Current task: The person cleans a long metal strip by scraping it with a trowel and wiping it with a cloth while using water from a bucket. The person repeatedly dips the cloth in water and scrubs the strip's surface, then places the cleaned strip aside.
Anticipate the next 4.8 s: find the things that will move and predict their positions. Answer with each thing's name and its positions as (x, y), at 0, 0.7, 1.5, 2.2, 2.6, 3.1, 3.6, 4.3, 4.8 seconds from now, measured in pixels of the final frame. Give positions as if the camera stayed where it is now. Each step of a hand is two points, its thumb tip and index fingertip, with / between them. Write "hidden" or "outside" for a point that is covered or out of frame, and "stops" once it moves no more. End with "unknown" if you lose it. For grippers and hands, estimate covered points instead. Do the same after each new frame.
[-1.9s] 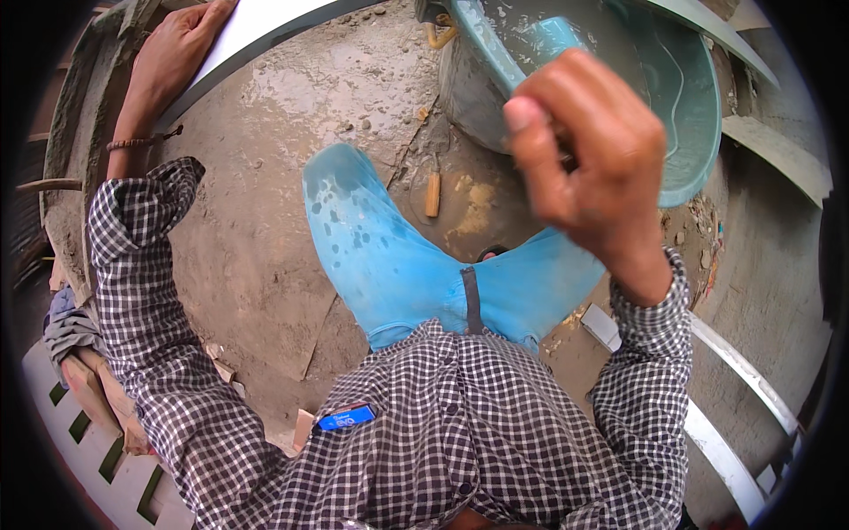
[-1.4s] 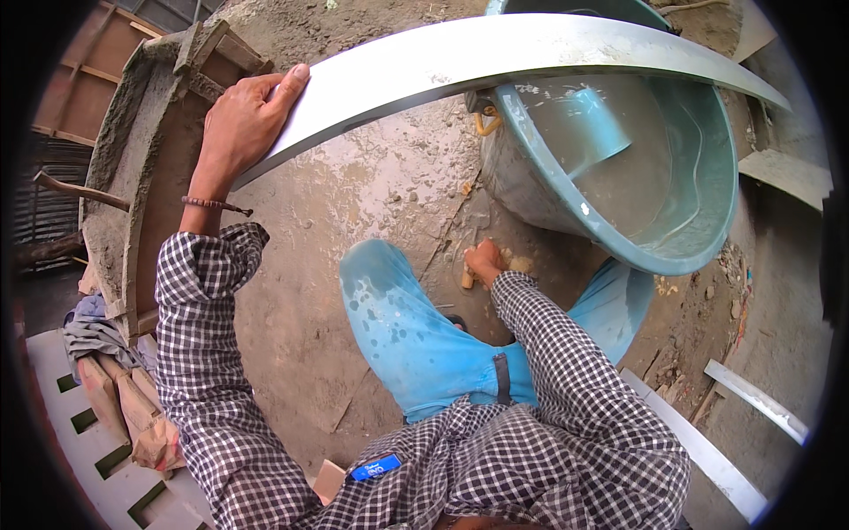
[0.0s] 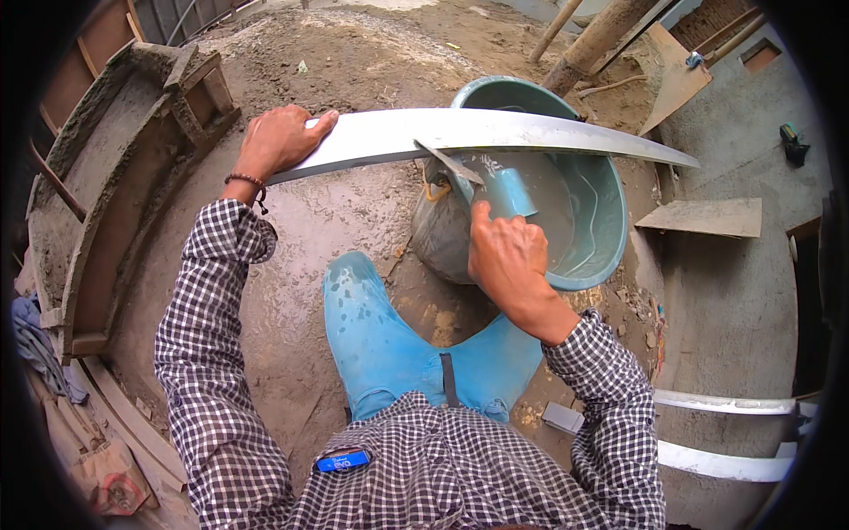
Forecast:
long aluminium strip: (484, 130) (479, 132) (500, 125) (495, 110) (493, 117) (487, 117) (474, 115) (480, 114) (509, 116)
wooden-handled trowel: (467, 179) (438, 175) (472, 156) (495, 136) (455, 136) (479, 137) (400, 140) (428, 146) (561, 139)
left hand: (333, 115)/(300, 140) (333, 121)/(305, 139) (317, 185)/(328, 120) (305, 140)/(315, 114) (314, 152)/(292, 141) (310, 155)/(295, 142) (307, 155)/(294, 139) (313, 151)/(302, 135) (305, 150)/(298, 136)
right hand: (489, 239)/(488, 213) (461, 222)/(462, 217) (486, 205)/(487, 208) (487, 194)/(492, 179) (462, 194)/(465, 186) (495, 194)/(497, 187) (428, 198)/(428, 188) (453, 206)/(458, 199) (561, 187)/(561, 183)

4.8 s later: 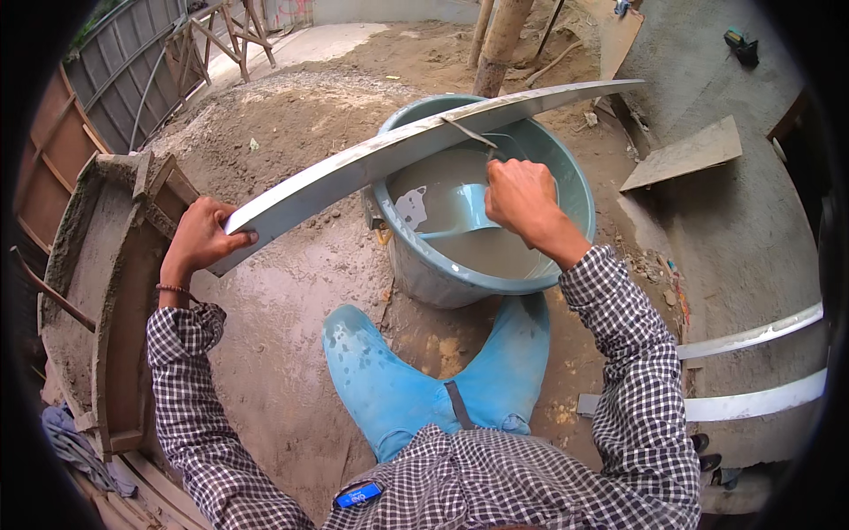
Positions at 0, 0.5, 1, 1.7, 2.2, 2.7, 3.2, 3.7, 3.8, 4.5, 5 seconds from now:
long aluminium strip: (424, 139) (441, 127) (454, 122) (448, 126) (443, 119) (441, 125) (427, 127) (425, 128) (422, 127) (423, 126) (416, 129)
wooden-handled trowel: (483, 142) (486, 129) (514, 122) (521, 115) (540, 106) (503, 122) (491, 124) (490, 124) (478, 129) (504, 111) (403, 149)
left hand: (247, 240)/(239, 228) (235, 246)/(232, 229) (237, 245)/(230, 229) (240, 243)/(233, 229) (240, 214)/(209, 215) (232, 200)/(208, 229) (229, 205)/(204, 235) (232, 200)/(214, 228) (226, 199)/(210, 225) (230, 202)/(211, 232) (233, 201)/(212, 232)
right hand: (501, 190)/(500, 186) (503, 179)/(504, 176) (513, 175)/(520, 168) (516, 168)/(526, 160) (531, 133)/(536, 132) (495, 163)/(500, 155) (497, 164)/(500, 162) (492, 173)/(497, 168) (484, 170)/(488, 167) (501, 149)/(505, 144) (430, 190)/(431, 181)

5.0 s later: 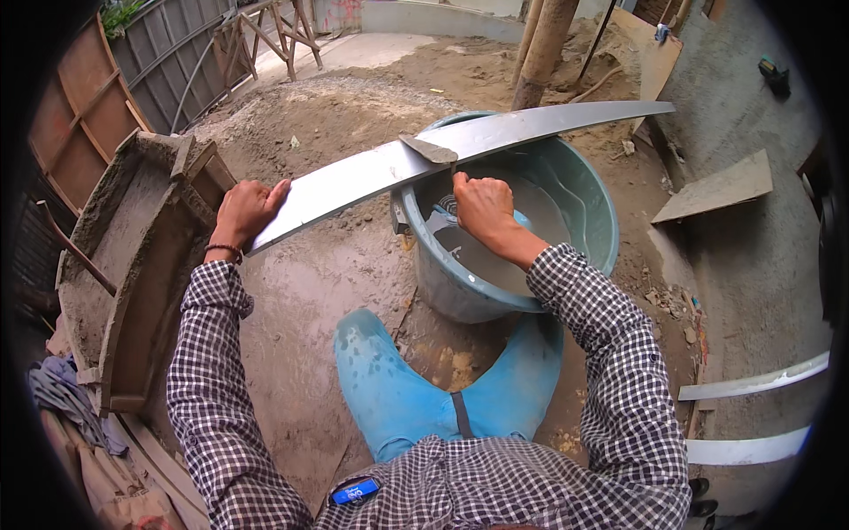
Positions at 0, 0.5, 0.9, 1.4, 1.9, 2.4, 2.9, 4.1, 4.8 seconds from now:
long aluminium strip: (458, 142) (454, 143) (453, 144) (440, 146) (441, 144) (449, 140) (444, 132) (427, 148) (438, 147)
wooden-handled trowel: (444, 158) (448, 158) (453, 160) (404, 169) (413, 148) (430, 322) (426, 339) stops
small yellow-brown cloth: hidden hidden hidden hidden hidden hidden (521, 210) (371, 147) (507, 113)
left hand: (288, 183)/(263, 208) (288, 183)/(265, 210) (286, 183)/(265, 209) (279, 175)/(261, 210) (285, 170)/(268, 201) (287, 173)/(277, 195) (258, 164)/(246, 187) (238, 193)/(244, 209) (237, 189)/(239, 212)
right hand: (465, 198)/(467, 190) (470, 203)/(472, 192) (470, 205)/(472, 197) (434, 204)/(435, 199) (431, 195)/(436, 185) (424, 343)/(431, 338) (492, 205)/(513, 210) (376, 153)/(364, 149) (509, 117)/(498, 108)

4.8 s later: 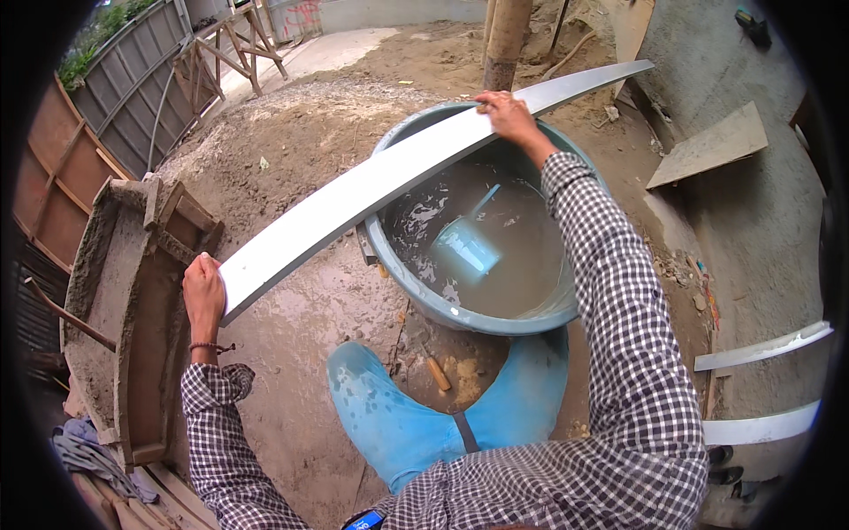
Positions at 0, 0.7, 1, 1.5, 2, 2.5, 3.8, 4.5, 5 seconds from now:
long aluminium strip: (411, 159) (384, 180) (393, 174) (386, 178) (395, 173) (410, 173) (390, 180) (409, 172) (398, 181)
small yellow-brown cloth: (486, 105) (356, 162) (221, 280) (234, 254) (310, 198) (375, 152) (343, 183) (247, 255) (483, 120)
left hand: (204, 251)/(213, 271) (210, 245)/(219, 260) (173, 251)/(213, 233) (221, 272)/(259, 264) (226, 259)/(254, 263) (248, 257)/(243, 255) (181, 347)/(171, 328) (161, 332)/(178, 332) (136, 372)/(142, 357)
right hand: (489, 109)/(475, 101) (362, 175)/(355, 157) (227, 290)/(206, 272) (254, 289)/(232, 281) (303, 241)/(297, 226) (377, 148)/(381, 149) (353, 191)/(355, 169) (254, 298)/(259, 248) (482, 111)/(486, 111)

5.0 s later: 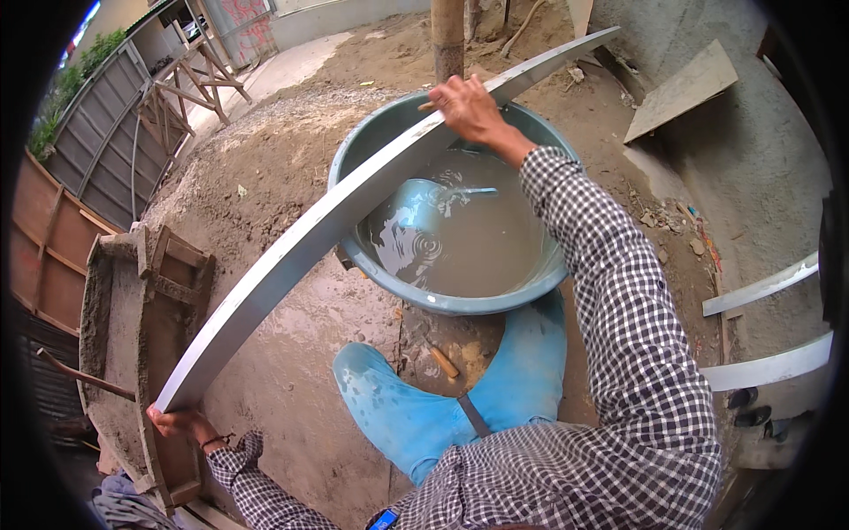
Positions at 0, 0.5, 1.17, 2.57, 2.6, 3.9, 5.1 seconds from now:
long aluminium strip: (365, 183) (369, 182) (372, 187) (373, 193) (368, 198) (364, 201) (390, 191)
small yellow-brown cloth: (428, 106) (424, 104) (351, 168) (462, 100) (438, 115) (528, 244) (225, 305)
left hand: (151, 413)/(155, 399) (154, 416)/(158, 403) (157, 428)/(162, 416) (155, 446)/(156, 434) (156, 449)/(157, 438) (174, 380)/(167, 371) (183, 351)/(182, 345)
right hand: (424, 97)/(432, 97) (426, 96)/(423, 99) (354, 186)/(356, 157) (458, 74)/(467, 89) (435, 91)/(446, 109) (518, 245)/(521, 242) (197, 362)/(185, 345)

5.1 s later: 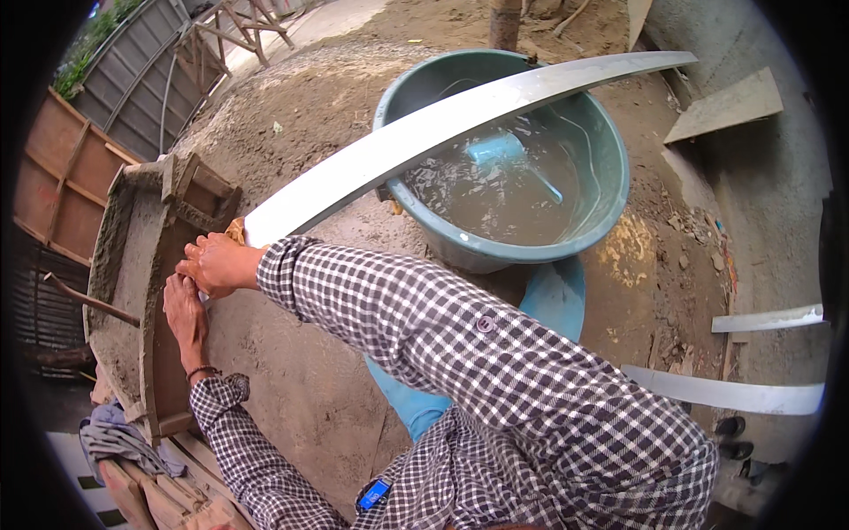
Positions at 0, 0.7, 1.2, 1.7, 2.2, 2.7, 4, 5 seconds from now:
long aluminium strip: (418, 135) (494, 100) (562, 67) hidden hidden hidden hidden hidden
small yellow-brown cloth: (235, 231) (532, 130) (540, 139) (716, 235) hidden hidden (812, 354) hidden
left hand: (185, 276)/(185, 272) (206, 305)/(164, 281) (363, 354)/(317, 295) (571, 371)/(588, 272) (655, 414)/(688, 330) (674, 433)/(704, 362) (491, 518)/(454, 498) (656, 369)/(632, 350)
right hand: (197, 286)/(188, 268) (560, 76)/(562, 97) (581, 85)/(530, 96) (703, 45)/(629, 86) unknown

